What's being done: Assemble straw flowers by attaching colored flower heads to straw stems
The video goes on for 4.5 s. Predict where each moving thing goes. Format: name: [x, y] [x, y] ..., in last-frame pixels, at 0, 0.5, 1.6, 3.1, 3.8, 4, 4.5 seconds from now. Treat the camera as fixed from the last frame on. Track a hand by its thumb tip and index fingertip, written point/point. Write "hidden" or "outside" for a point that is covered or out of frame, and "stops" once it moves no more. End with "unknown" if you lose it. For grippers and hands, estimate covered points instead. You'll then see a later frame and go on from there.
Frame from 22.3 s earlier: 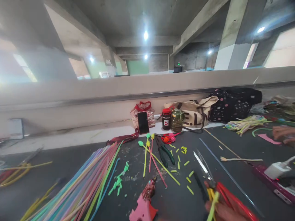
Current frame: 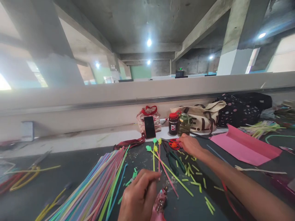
yellow flower with long pink stem: [165, 171] [165, 171] [165, 171] [164, 173] [171, 163] [175, 168] [181, 174]
pink pipe cleaner: hidden hidden [98, 145] [230, 185] [175, 147] [179, 150] hidden
left hand: [156, 184]/[164, 181] [141, 200]/[143, 203] [108, 132]/[108, 131] [158, 153]/[156, 152] [170, 145]/[167, 149] [176, 149]/[170, 154] [186, 150]/[176, 154]
right hand: [181, 145]/[180, 147] [178, 141]/[177, 145] [172, 156]/[169, 151] [221, 172]/[225, 185] [176, 147]/[170, 147] [177, 151]/[172, 151] [185, 151]/[181, 156]

